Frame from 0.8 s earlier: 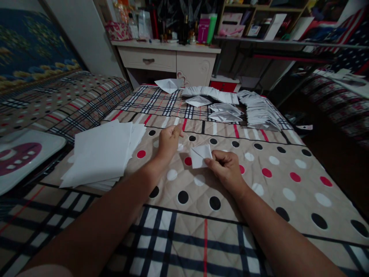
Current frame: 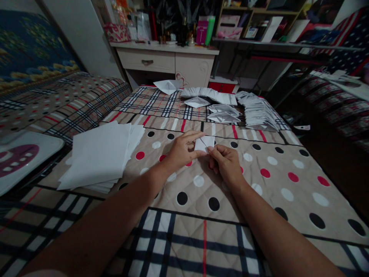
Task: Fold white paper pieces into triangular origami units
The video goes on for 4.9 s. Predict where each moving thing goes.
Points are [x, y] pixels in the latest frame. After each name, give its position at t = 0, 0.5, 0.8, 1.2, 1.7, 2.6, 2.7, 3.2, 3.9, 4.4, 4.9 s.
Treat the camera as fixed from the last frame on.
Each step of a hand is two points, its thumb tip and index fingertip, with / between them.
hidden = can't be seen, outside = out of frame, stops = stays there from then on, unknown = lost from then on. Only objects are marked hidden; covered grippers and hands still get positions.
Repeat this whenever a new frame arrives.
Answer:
folded white paper origami unit: [205, 144] [201, 150] [203, 154] [206, 154] [204, 154] [204, 158] [205, 156] [212, 152] [208, 150] [205, 149] [206, 146]
left hand: [207, 154]/[207, 134] [202, 143]/[201, 138] [206, 147]/[208, 147] [207, 150]/[212, 151] [206, 149]/[210, 150] [199, 147]/[202, 147] [199, 147]/[202, 147] [200, 158]/[202, 157] [199, 156]/[195, 152] [203, 160]/[202, 152] [203, 150]/[199, 150]
right hand: [208, 146]/[211, 159] [203, 150]/[205, 159] [208, 150]/[207, 146] [210, 153]/[207, 150] [209, 153]/[207, 152] [212, 150]/[210, 152] [214, 149]/[213, 152] [226, 143]/[224, 147] [222, 151]/[219, 150] [216, 151]/[211, 147] [212, 147]/[211, 144]

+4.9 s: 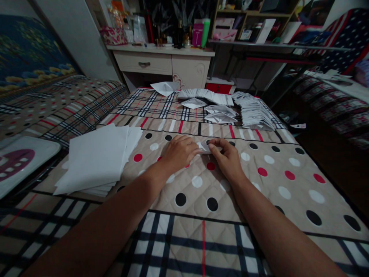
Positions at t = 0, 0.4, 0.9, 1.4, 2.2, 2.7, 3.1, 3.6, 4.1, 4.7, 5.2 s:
folded white paper origami unit: [204, 147] [202, 150] [202, 151] [197, 150] [197, 143] [197, 145] [200, 146] [200, 149] stops
left hand: [201, 151]/[196, 150] [198, 152]/[199, 144] [196, 152]/[197, 148] [193, 138]/[189, 142] [197, 140]/[195, 146] [189, 133]/[194, 130] [199, 145]/[199, 141] [197, 149]/[197, 146] [196, 151]/[199, 146] stops
right hand: [209, 148]/[209, 145] [204, 153]/[206, 149] [202, 154]/[204, 151] [208, 147]/[210, 159] [208, 144]/[202, 149] [212, 144]/[215, 141] [209, 147]/[212, 143] [207, 149]/[208, 147] [211, 151]/[205, 147] [209, 151]/[204, 148] [205, 151]/[200, 148]

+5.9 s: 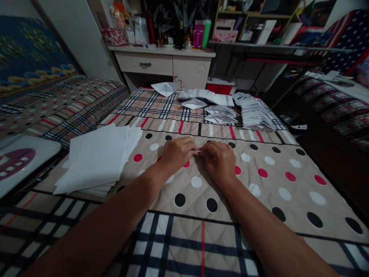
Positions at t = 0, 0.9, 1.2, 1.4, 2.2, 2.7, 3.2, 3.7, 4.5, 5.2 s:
folded white paper origami unit: [198, 152] [197, 151] [197, 156] [197, 157] [202, 146] [200, 145] [200, 149] [201, 149] [205, 139] [222, 117]
left hand: [196, 151]/[195, 151] [191, 143]/[193, 145] [200, 153]/[197, 152] [199, 149]/[193, 155] [197, 149]/[200, 138] [190, 146]/[195, 140] [189, 147]/[198, 140] [192, 147]/[197, 141] [192, 139]/[194, 133] [191, 143]/[195, 139]
right hand: [204, 152]/[201, 152] [206, 149]/[207, 149] [204, 151]/[205, 155] [203, 150]/[205, 155] [213, 143]/[210, 145] [207, 146]/[208, 143] [209, 148]/[208, 155] [211, 148]/[212, 151] [219, 138]/[219, 138] [228, 115]/[227, 115]

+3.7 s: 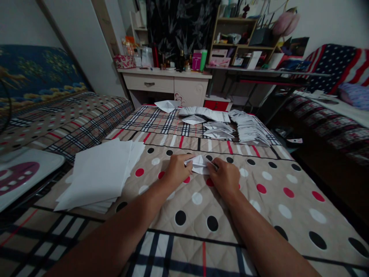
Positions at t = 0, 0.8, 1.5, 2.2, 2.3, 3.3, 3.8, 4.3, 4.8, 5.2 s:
folded white paper origami unit: [200, 164] [204, 154] [219, 133] [215, 134] [215, 134] hidden hidden hidden hidden hidden
left hand: [192, 162]/[197, 156] [192, 155]/[193, 149] [191, 158]/[195, 155] [190, 159]/[194, 158] [189, 158]/[194, 157] [119, 199]/[119, 184] [108, 189]/[109, 189] [103, 193]/[105, 197] [101, 195]/[104, 196] [86, 187]/[92, 191]
right hand: [210, 163]/[211, 166] [217, 153]/[218, 153] [225, 132]/[224, 131] [217, 148]/[217, 143] [205, 161]/[204, 155] [192, 172]/[192, 168] stops

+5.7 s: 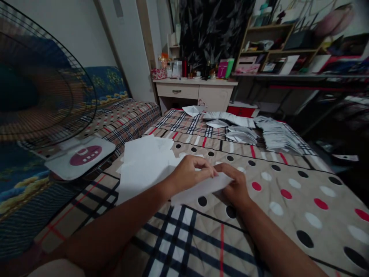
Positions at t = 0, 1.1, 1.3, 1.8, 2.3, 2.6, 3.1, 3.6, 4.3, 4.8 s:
white paper sheet: [199, 188] [221, 175] [220, 176] [219, 177] [220, 177] [226, 171] [216, 158] [217, 161] [214, 166] [212, 165]
white paper sheet: [143, 171] [143, 171] [154, 168] [150, 172] [146, 162] stops
left hand: [213, 170]/[215, 176] [193, 170]/[205, 164] [174, 162]/[179, 152] [157, 155]/[152, 156] [178, 161]/[187, 145] [202, 172]/[218, 164] [202, 168]/[208, 158] [203, 165]/[200, 167] [203, 165]/[193, 171] [201, 163]/[196, 162]
right hand: [215, 174]/[212, 175] [231, 163]/[236, 169] [231, 162]/[235, 169] [232, 163]/[233, 169] [234, 161]/[236, 157] [240, 158]/[244, 152] unknown

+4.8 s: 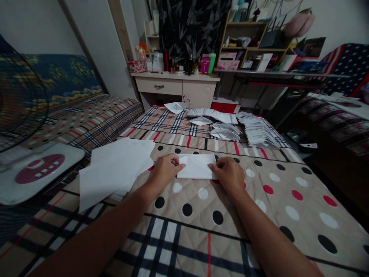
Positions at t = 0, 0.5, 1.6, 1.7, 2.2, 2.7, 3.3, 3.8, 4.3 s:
left hand: [185, 165]/[180, 165] [186, 161]/[183, 160] [181, 157]/[181, 160] [182, 157]/[181, 161] [181, 157]/[180, 160] [181, 157]/[181, 159] [182, 157]/[181, 158] [180, 156]/[178, 156] [180, 155]/[178, 156]
right hand: [211, 164]/[216, 168] [211, 162]/[213, 160] [212, 160]/[214, 161] [212, 160]/[214, 158] [214, 158]/[217, 156] [217, 158]/[219, 155] [217, 158]/[218, 161] stops

